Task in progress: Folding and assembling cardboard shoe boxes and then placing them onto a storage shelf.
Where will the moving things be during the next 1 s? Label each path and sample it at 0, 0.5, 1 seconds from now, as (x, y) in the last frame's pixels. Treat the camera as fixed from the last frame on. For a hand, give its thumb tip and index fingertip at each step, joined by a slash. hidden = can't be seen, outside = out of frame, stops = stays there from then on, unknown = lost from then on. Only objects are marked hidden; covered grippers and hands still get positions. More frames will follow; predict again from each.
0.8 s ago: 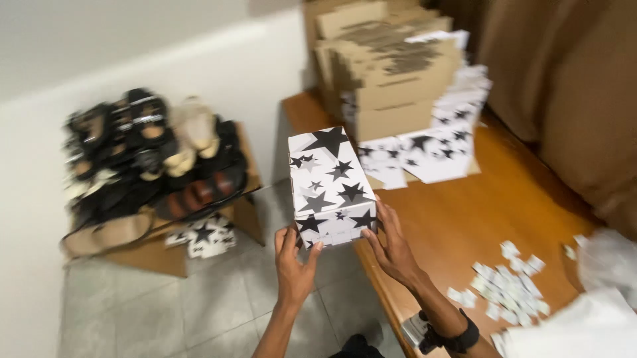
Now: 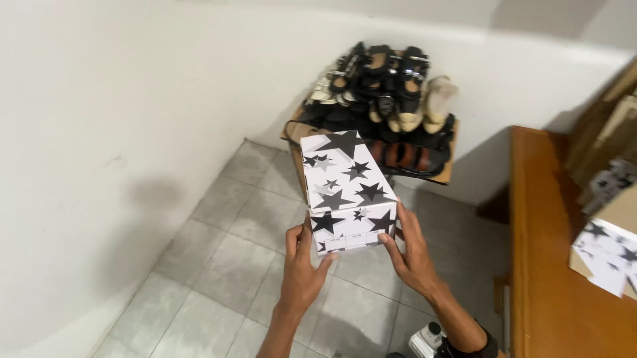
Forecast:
white shoe box with black stars: (346, 191) (268, 155) (203, 93)
left hand: (339, 257)/(308, 213) (266, 221)/(238, 191) (224, 160)/(174, 138)
right hand: (380, 235)/(394, 199) (292, 214)/(287, 180) (239, 147)/(227, 109)

